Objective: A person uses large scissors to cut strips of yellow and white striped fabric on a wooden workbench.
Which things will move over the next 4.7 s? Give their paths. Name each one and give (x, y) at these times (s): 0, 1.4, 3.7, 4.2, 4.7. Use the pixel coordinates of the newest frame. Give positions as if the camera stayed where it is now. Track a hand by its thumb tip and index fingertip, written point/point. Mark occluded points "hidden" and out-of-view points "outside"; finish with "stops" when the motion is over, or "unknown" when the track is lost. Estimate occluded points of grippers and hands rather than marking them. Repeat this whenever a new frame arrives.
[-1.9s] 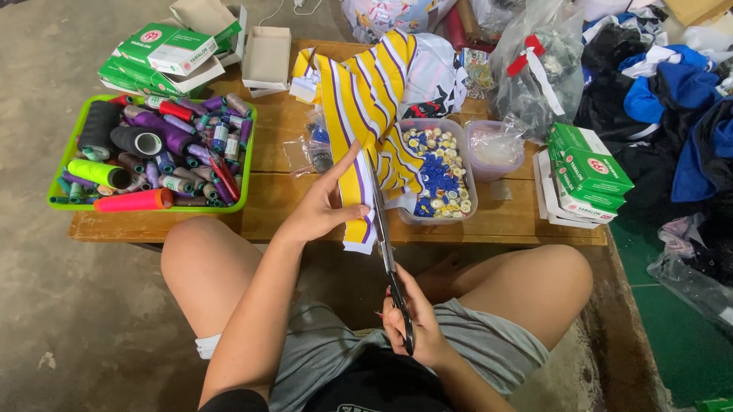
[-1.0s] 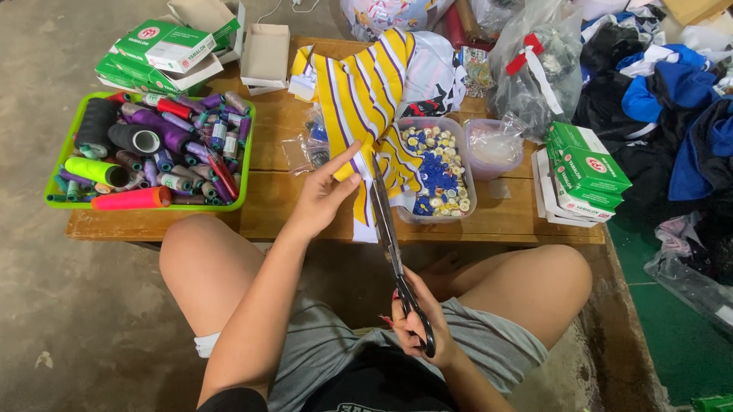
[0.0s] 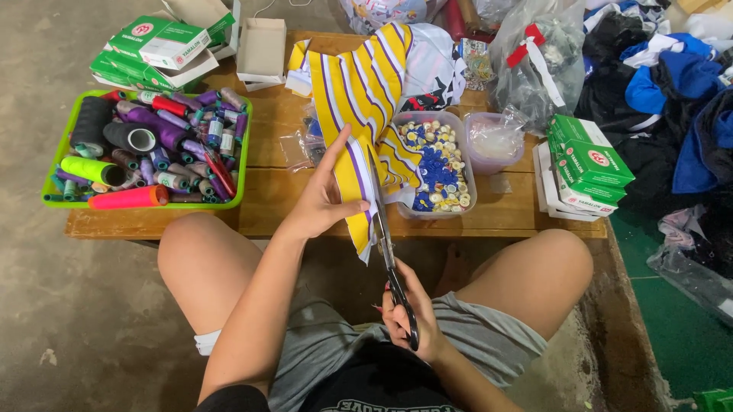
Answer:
large black-handled scissors: (387, 254) (388, 256) (364, 205) stops
left hand: (370, 203)/(352, 131) (372, 211)/(351, 130) (377, 185)/(383, 192) (372, 186)/(375, 202) (378, 190)/(376, 209)

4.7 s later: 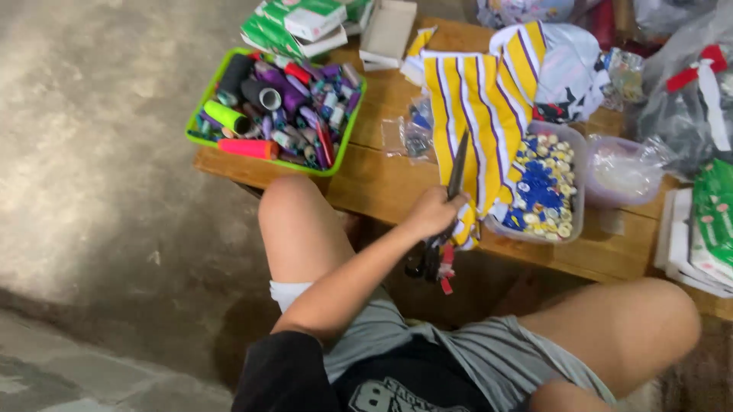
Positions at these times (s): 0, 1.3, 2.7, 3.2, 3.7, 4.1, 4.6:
large black-handled scissors: (447, 209) (504, 218) (529, 190) (472, 194) (477, 198) (600, 57) (550, 116)
yellow and white striped fabric: (481, 126) (485, 125) (470, 152) (471, 145) (466, 136) (497, 122) (481, 124)
left hand: (470, 198)/(462, 216) (463, 162)/(462, 160) (274, 231)/(256, 219) (447, 197)/(452, 205) (460, 216)/(459, 216) (479, 83)/(443, 72) (493, 112)/(460, 119)
right hand: (600, 388)/(582, 357) (470, 274)/(473, 244) (473, 231)/(481, 215) (464, 242)/(477, 218) (449, 241)/(467, 222) (556, 133)/(589, 103) (535, 167)/(558, 146)

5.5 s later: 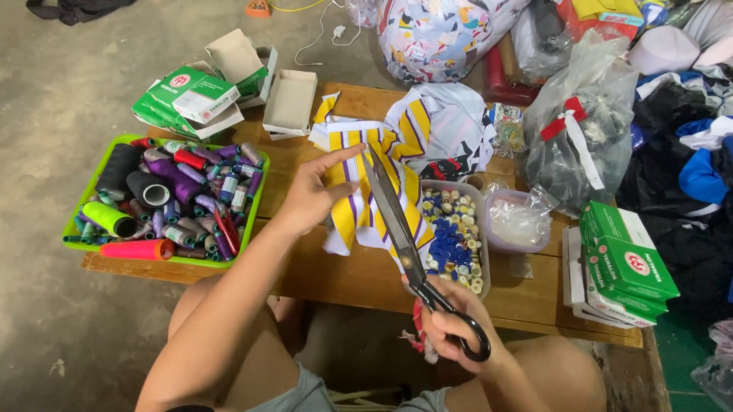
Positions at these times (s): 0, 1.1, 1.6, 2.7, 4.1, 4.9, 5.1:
large black-handled scissors: (409, 257) (401, 278) (379, 283) (374, 275) stops
yellow and white striped fabric: (376, 177) (369, 187) (360, 197) stops
left hand: (357, 187)/(367, 150) (347, 195)/(344, 149) (342, 206)/(336, 159) (346, 216)/(344, 167) (346, 220)/(347, 172) (342, 213)/(344, 174) (343, 216)/(341, 167)
right hand: (432, 318)/(403, 282) (429, 332)/(408, 286) (391, 334)/(384, 280) (377, 325)/(382, 277) (366, 332)/(378, 283) (372, 335)/(368, 283) (371, 331)/(364, 289)

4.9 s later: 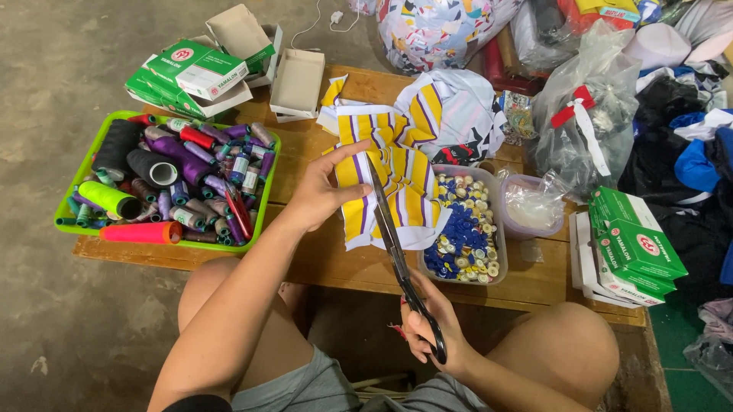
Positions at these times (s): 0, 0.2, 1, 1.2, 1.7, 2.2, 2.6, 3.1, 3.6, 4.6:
left hand: (370, 192)/(372, 151) (370, 195)/(367, 144) (386, 212)/(374, 144) (387, 212)/(375, 144) (387, 214)/(375, 144) (385, 215)/(377, 145) (385, 215)/(376, 144) (367, 175)/(371, 152) (377, 202)/(377, 150) (387, 210)/(385, 151)
right hand: (408, 315)/(395, 265) (407, 312)/(392, 271) (406, 305)/(397, 267) (399, 304)/(396, 268) (399, 304)/(396, 268) (398, 303)/(396, 268) (395, 304)/(395, 267) (398, 308)/(395, 269) (406, 313)/(391, 270) (406, 309)/(402, 265)

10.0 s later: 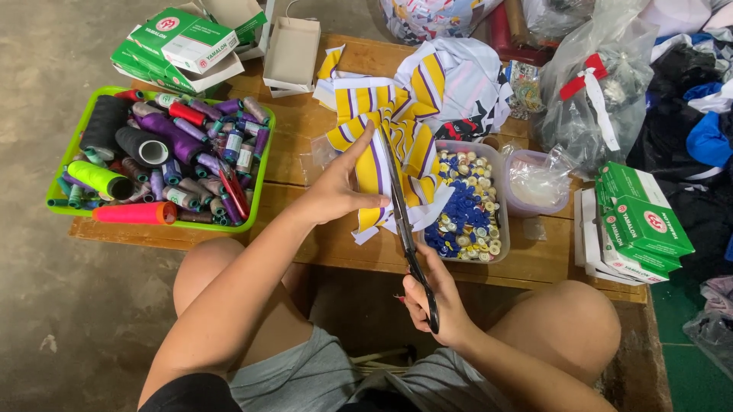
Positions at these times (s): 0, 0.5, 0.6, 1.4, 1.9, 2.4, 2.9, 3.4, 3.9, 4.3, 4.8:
left hand: (387, 200)/(373, 123) (376, 161)/(374, 121) (371, 155)/(373, 122) (382, 187)/(364, 104) (380, 188)/(372, 115) (376, 191)/(371, 115) (372, 190)/(369, 114) (366, 154)/(369, 120) (377, 181)/(369, 112) (386, 193)/(374, 118) (393, 200)/(378, 122)
right hand: (404, 280)/(403, 246) (408, 282)/(405, 244) (406, 283)/(402, 245) (406, 287)/(405, 249) (407, 286)/(405, 246) (406, 287)/(406, 246) (405, 286)/(405, 244) (402, 287)/(401, 247) (400, 295)/(401, 249) (407, 293)/(403, 246) (407, 291)/(402, 247)

